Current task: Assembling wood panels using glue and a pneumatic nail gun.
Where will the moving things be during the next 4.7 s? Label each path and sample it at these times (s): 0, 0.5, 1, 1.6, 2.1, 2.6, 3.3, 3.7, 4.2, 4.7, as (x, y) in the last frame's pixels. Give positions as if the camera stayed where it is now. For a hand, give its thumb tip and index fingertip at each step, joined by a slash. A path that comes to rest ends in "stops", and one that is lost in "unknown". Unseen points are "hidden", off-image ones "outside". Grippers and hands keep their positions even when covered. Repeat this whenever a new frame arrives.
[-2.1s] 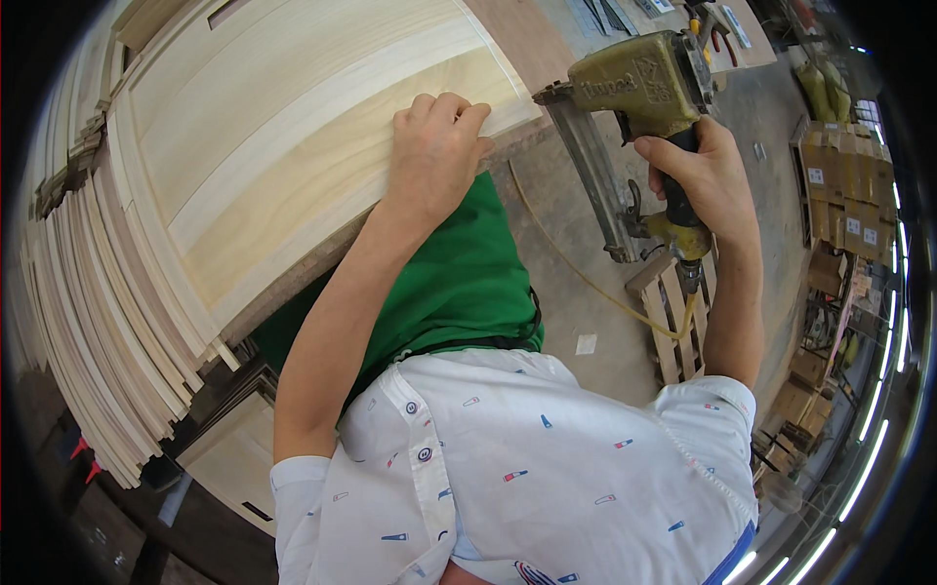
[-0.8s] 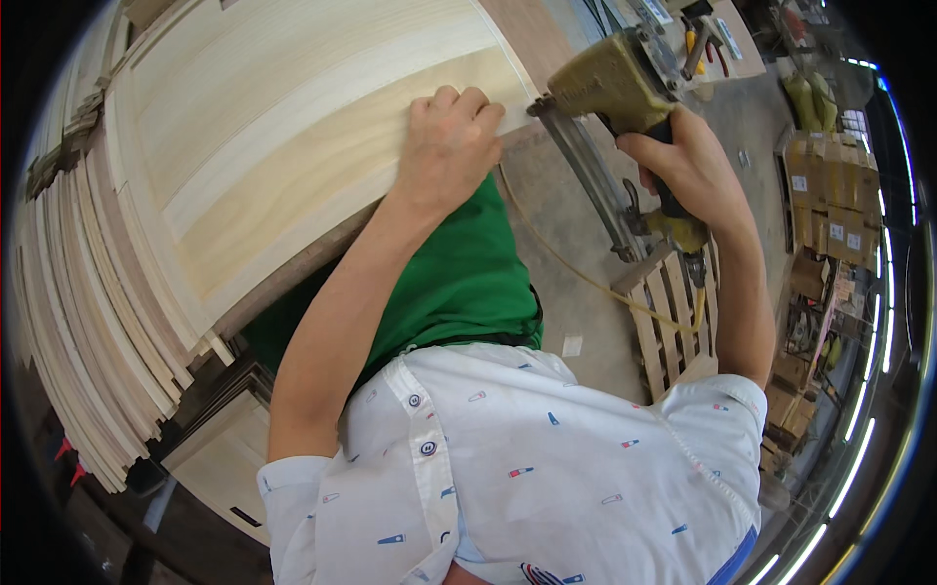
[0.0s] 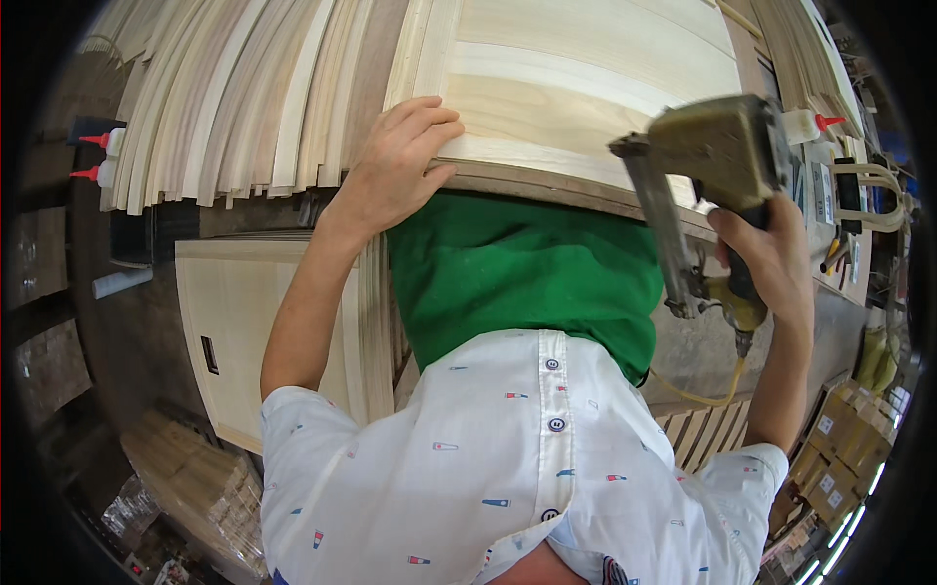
pneumatic nail gun: (703, 197) (588, 145) (557, 136) (687, 199) (750, 237) (802, 217) (771, 210) (774, 218) (776, 212) (795, 197)
left hand: (443, 164)/(458, 129) (449, 159)/(457, 135) (452, 158)/(460, 134) (437, 164)/(449, 135) (430, 165)/(445, 137) (439, 210)/(445, 163) outside outside outside outside/(575, 9)
right hand: (716, 214)/(721, 209) (594, 170)/(605, 149) (567, 167)/(575, 136) (695, 225)/(703, 206) (757, 257)/(761, 258) (812, 213)/(809, 223) (780, 220)/(791, 214) (776, 232)/(795, 222) (777, 226)/(796, 221) (763, 109)/(758, 89)

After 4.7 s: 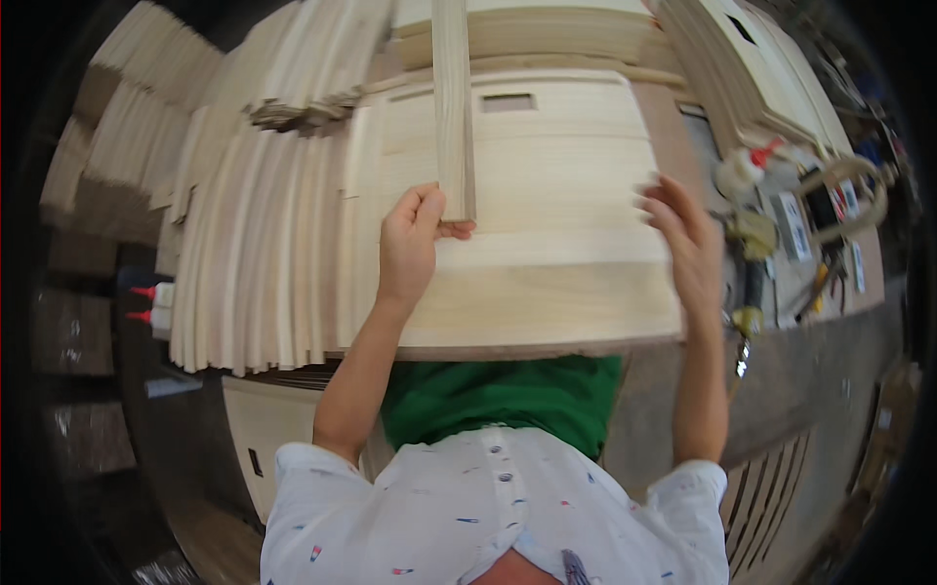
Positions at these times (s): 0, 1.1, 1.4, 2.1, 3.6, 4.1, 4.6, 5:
pneumatic nail gun: (744, 260) (744, 260) (744, 260) (744, 260) (757, 262) (697, 97) (669, 86) (723, 148)
narrow wooden strip: (454, 88) (669, 195) (670, 212) (664, 217) (668, 211) (664, 201) (662, 200) (652, 214)
left hand: (436, 191)/(453, 193) (669, 205)/(671, 174) (668, 205)/(674, 181) (667, 202)/(671, 178) (672, 198)/(670, 181) (671, 203)/(670, 185) (670, 200)/(668, 181) (659, 201)/(661, 182)
right hand: (661, 207)/(660, 180) (673, 276)/(696, 254) (673, 271)/(693, 250) (661, 267)/(680, 260) (757, 258)/(759, 261) (691, 88)/(698, 98) (659, 71)/(667, 81) (722, 146)/(725, 152)

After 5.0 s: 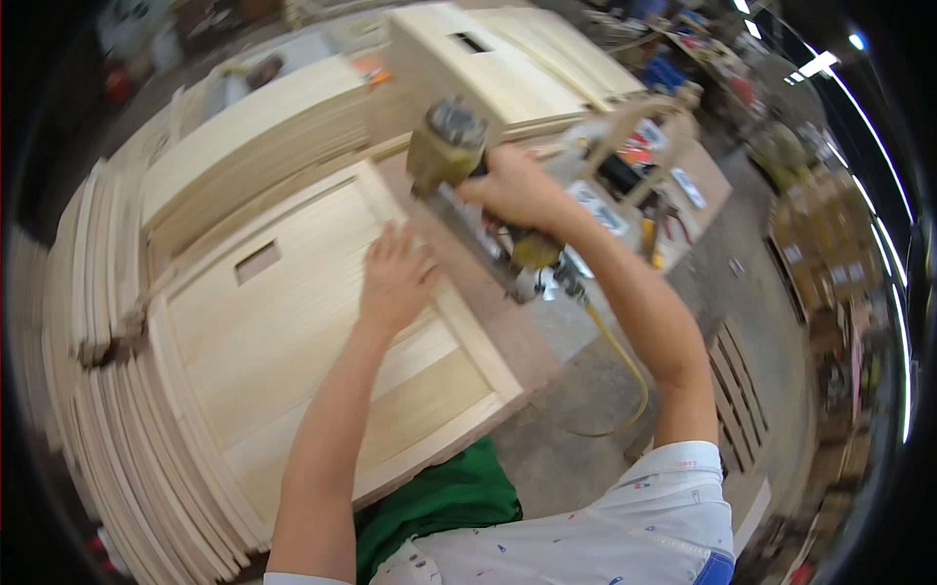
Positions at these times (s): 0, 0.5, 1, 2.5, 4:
pneumatic nail gun: (471, 190) (577, 356) (583, 359) (580, 405) (447, 215)
left hand: (438, 269)/(432, 249) (466, 336)/(483, 322) (481, 368)/(499, 353) (481, 411)/(478, 371) (277, 341)/(247, 318)
right hand: (466, 193)/(475, 192) (574, 358)/(578, 353) (575, 353)/(588, 355) (584, 412)/(594, 404) (432, 196)/(447, 199)

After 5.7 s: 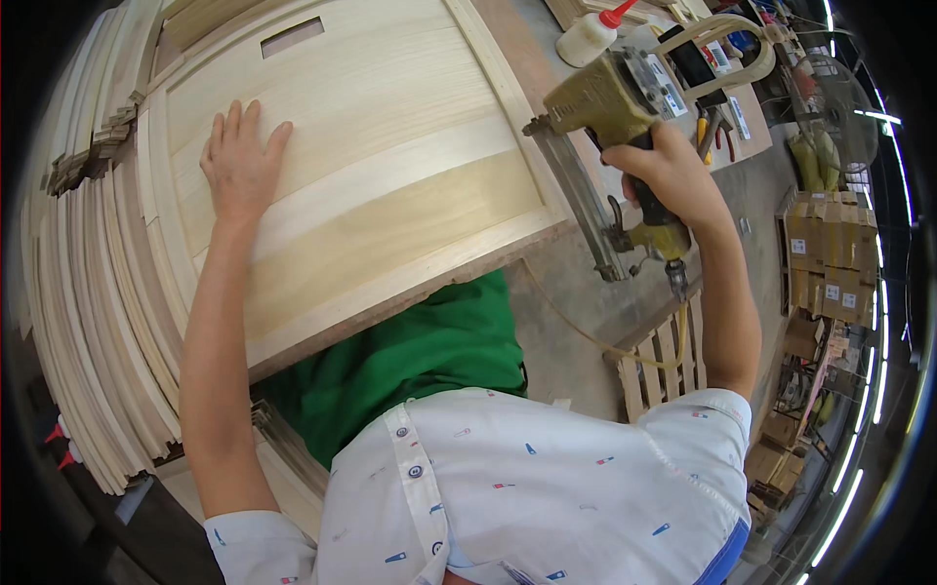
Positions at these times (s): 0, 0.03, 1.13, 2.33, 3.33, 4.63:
pneumatic nail gun: (612, 146) (615, 153) (617, 132) (618, 112) stops
framed wooden panel with handle slot: (344, 146) (344, 146) (344, 146) (348, 142) (189, 402) hidden
narrow wooden strip: (512, 95) (512, 95) (512, 95) (495, 47) hidden hidden
right hand: (609, 154)/(620, 161) (613, 162)/(624, 169) (633, 118)/(628, 126) (572, 149)/(579, 128) (217, 314)/(192, 258) (247, 431)/(228, 419)

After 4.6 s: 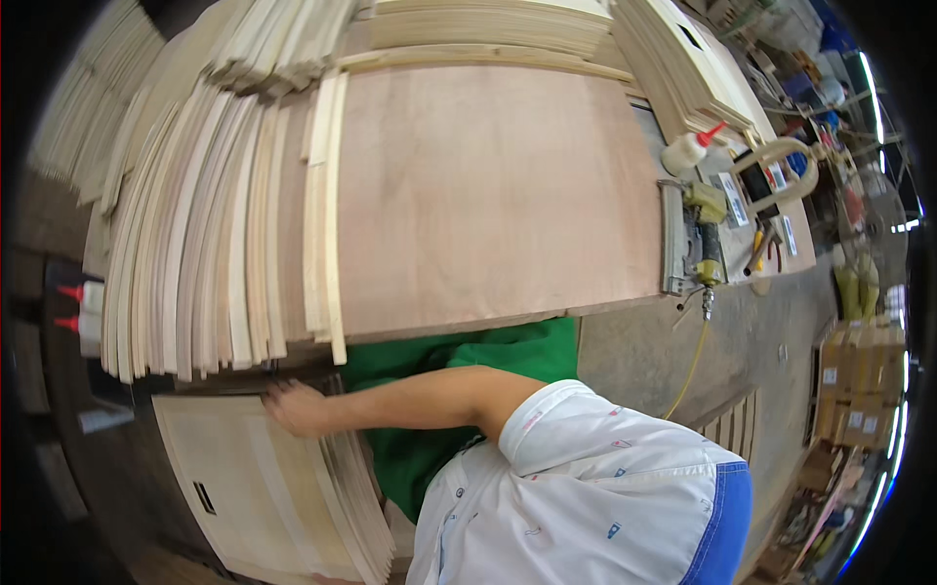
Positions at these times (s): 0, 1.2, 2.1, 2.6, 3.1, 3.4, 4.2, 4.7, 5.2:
wooden board with rectangular slot: (694, 47) (675, 40) (470, 115) (448, 92) (455, 88) stops
left hand: (304, 560)/(290, 566) (437, 264)/(429, 247) (413, 226)/(411, 195) (395, 141)/(390, 118) (371, 137)/(366, 122) (376, 131)/(372, 116) (363, 86)/(355, 74) (372, 5)/(349, 10) (322, 26)/(303, 27)
right hand: (287, 412)/(271, 394) (666, 43)/(668, 43) (530, 150)/(510, 125) (500, 123)/(486, 102) (532, 124)/(555, 96) (540, 126)/(571, 111) (601, 53)/(611, 54) (591, 18)/(598, 27) (621, 32)/(616, 37)

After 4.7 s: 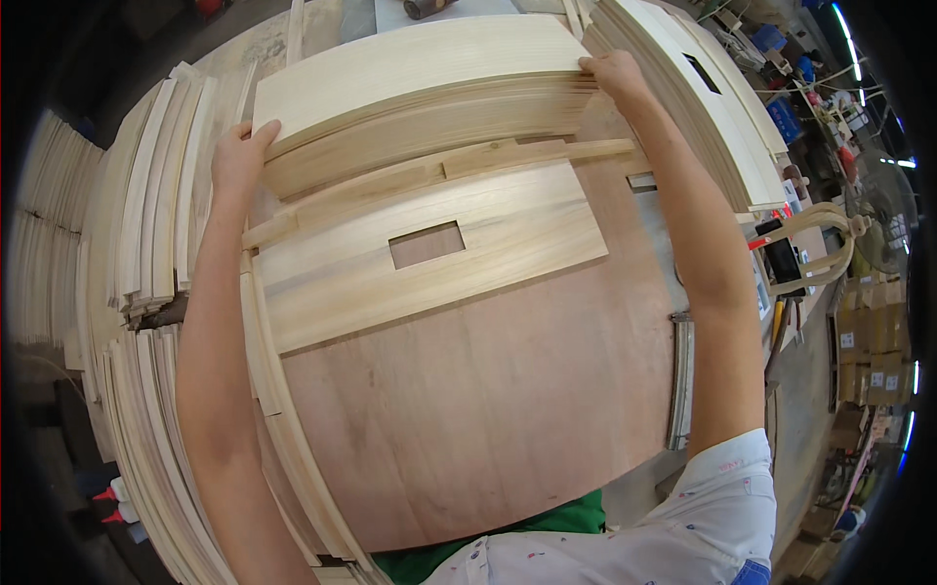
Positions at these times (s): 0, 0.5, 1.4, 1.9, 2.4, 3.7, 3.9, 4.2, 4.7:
plain wooden board: (425, 66) (395, 116) (443, 334) (459, 387) (486, 464) (488, 440) (489, 444) (482, 446) (481, 448)
plain wooden board: (425, 92) (400, 163) (461, 412) (431, 342) (431, 342) (445, 329) stops
left hand: (275, 124)/(255, 128) (207, 221)/(194, 206) (317, 424)/(289, 399) (323, 478)/(298, 455) (369, 543)/(352, 529) (345, 450)/(320, 435) (347, 451)/(322, 437) (441, 518)/(417, 492) (455, 529)/(431, 497)
right hand: (577, 62)/(587, 70) (635, 110)/(625, 109) (629, 320)/(622, 307) (646, 365)/(650, 336) (660, 435)/(669, 412) (624, 339)/(634, 313) (619, 346)/(630, 320) (624, 360)/(639, 330) (621, 371)/(638, 339)

